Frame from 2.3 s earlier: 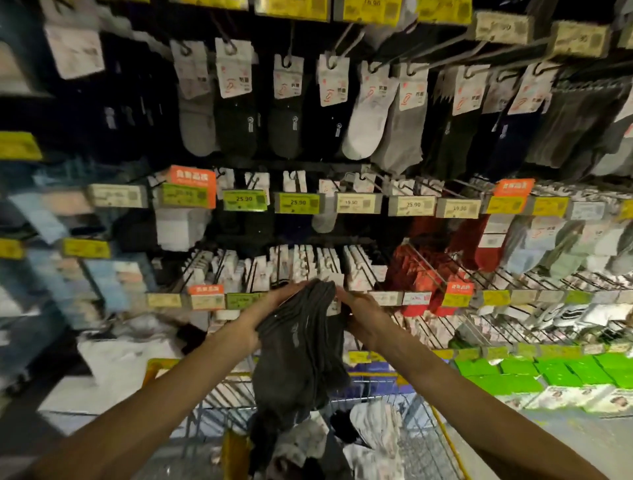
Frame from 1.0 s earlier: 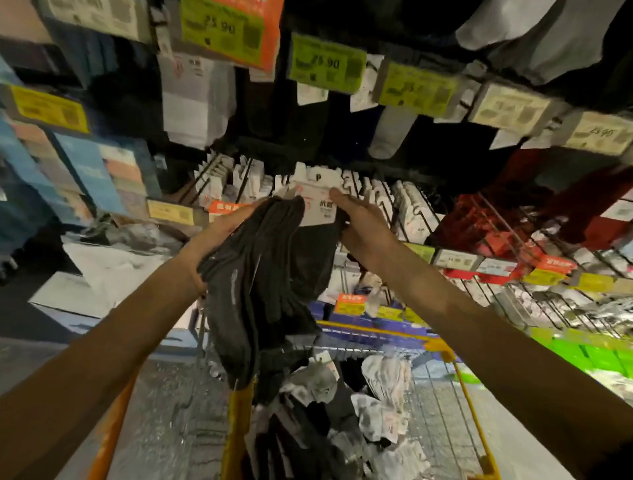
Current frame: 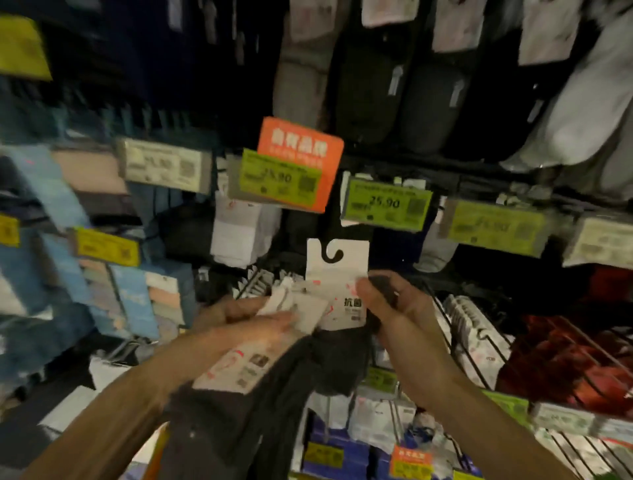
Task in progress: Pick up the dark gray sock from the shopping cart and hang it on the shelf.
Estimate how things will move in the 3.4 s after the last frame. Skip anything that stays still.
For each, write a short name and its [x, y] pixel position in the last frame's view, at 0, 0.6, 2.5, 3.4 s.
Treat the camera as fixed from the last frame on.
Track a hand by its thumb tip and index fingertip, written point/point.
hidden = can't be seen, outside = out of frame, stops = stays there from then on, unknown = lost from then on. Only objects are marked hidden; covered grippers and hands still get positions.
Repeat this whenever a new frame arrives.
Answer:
dark gray sock pack: [341, 332] [290, 296] [312, 189] [310, 181]
dark gray sock pack with logo: [232, 411] [166, 407] [218, 299] [192, 303]
left hand: [300, 330]/[306, 301] [253, 303]/[266, 270] [273, 256]/[278, 236] [244, 245]/[254, 224]
right hand: [361, 283]/[351, 280] [298, 239]/[290, 239] [283, 229]/[289, 243] [264, 194]/[264, 194]

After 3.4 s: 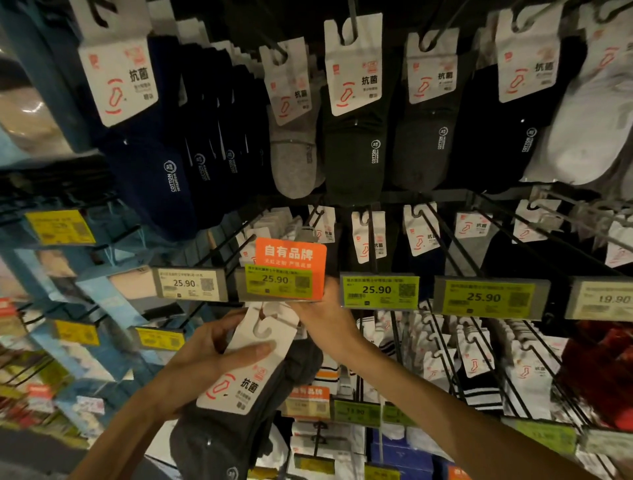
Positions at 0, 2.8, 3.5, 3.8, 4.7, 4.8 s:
dark gray sock pack: hidden [272, 392] [309, 463] [331, 464] outside outside
dark gray sock pack with logo: [235, 411] [310, 367] [362, 450] outside outside outside
left hand: [269, 349]/[275, 322] [308, 297]/[295, 294] [316, 363]/[335, 365] [311, 377]/[330, 379] outside/[392, 456] outside/[408, 460]
right hand: [280, 289]/[281, 284] [327, 310]/[321, 313] [347, 386]/[345, 376] [397, 437]/[400, 414] [486, 476]/[500, 434] [453, 469]/[432, 444]

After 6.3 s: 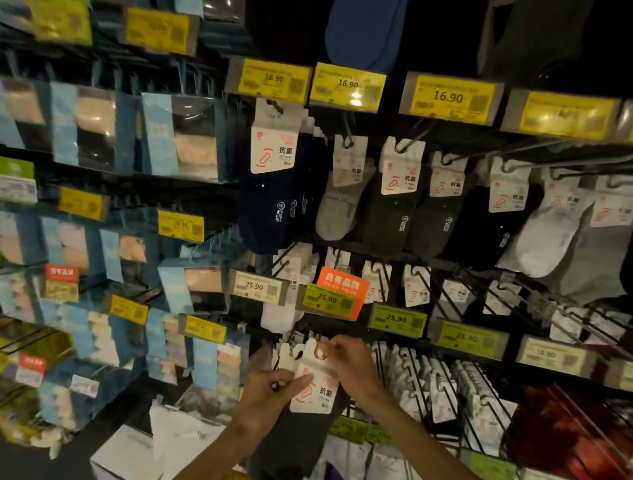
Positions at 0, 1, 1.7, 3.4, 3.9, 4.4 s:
dark gray sock pack: [302, 421] [298, 370] [298, 364] hidden hidden [335, 280]
left hand: [307, 384]/[303, 396] [304, 333]/[304, 337] [300, 323]/[302, 326] unknown
right hand: [320, 344]/[322, 361] [325, 313]/[324, 325] [322, 310]/[320, 315] unknown

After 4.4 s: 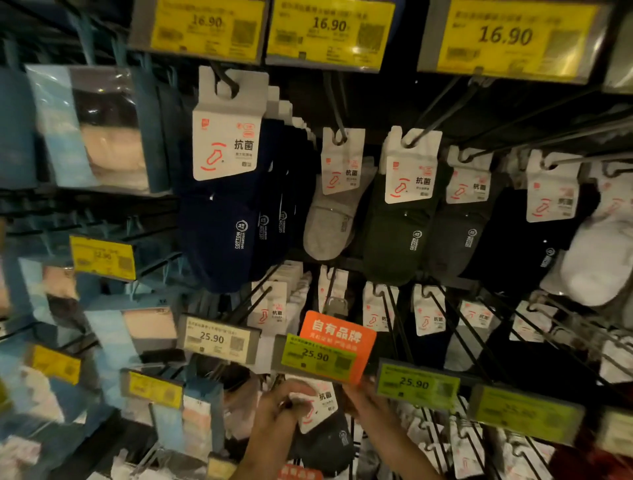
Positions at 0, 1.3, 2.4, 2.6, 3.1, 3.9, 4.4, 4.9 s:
dark gray sock pack with logo: [324, 431] outside outside outside [630, 312] [570, 290] [622, 303] [561, 268]
left hand: [312, 412]/[317, 404] outside outside outside/[587, 244] [630, 230]/[589, 142] [570, 219]/[542, 153] [622, 203]/[584, 120] [567, 192]/[545, 132]
right hand: [335, 376]/[327, 373] outside outside outside outside [611, 224]/[614, 176] outside [603, 190]/[612, 145]

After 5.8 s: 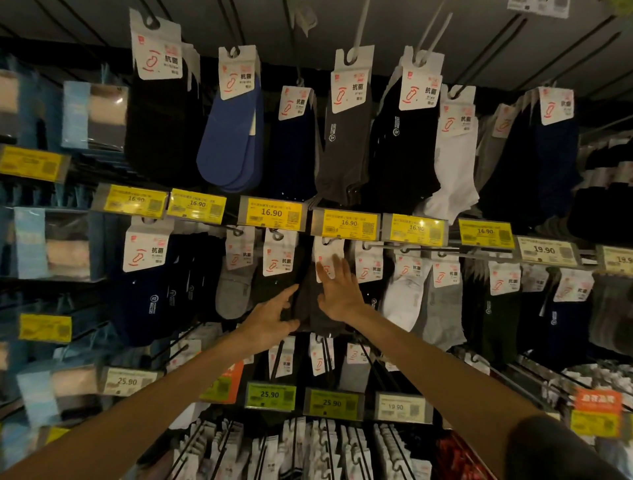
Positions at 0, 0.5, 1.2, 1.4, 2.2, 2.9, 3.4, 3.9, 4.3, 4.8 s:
left hand: [295, 323]/[295, 284] [289, 328]/[289, 292] outside outside outside outside outside outside outside outside
right hand: [320, 293]/[321, 259] [317, 290]/[316, 255] outside outside outside outside outside outside outside outside

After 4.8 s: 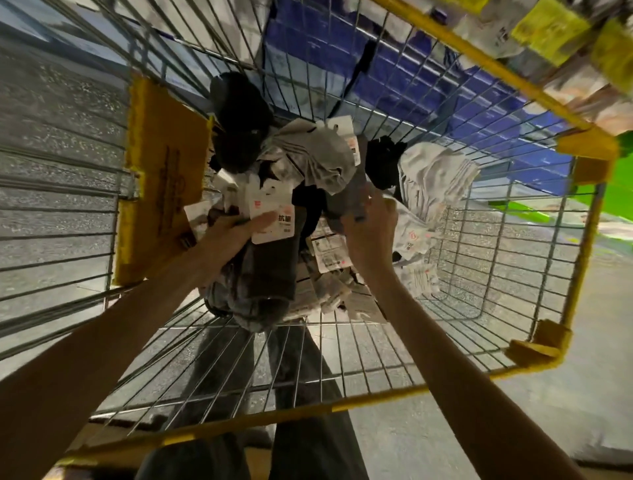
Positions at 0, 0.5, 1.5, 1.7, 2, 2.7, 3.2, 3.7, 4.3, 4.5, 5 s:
dark gray sock pack: [267, 257] [283, 256] [274, 267] [269, 270] [282, 222] hidden hidden hidden hidden hidden hidden
dark gray sock pack: [349, 183] [349, 182] [329, 263] [332, 255] [406, 220] hidden hidden hidden hidden hidden hidden
left hand: [279, 218]/[277, 223] [295, 213]/[296, 213] [276, 224]/[275, 224] [274, 224]/[273, 222] [295, 149]/[286, 147] unknown
right hand: [347, 213]/[357, 191] [344, 209]/[362, 195] [331, 241]/[341, 233] [353, 232]/[365, 237] [547, 194]/[529, 177] unknown

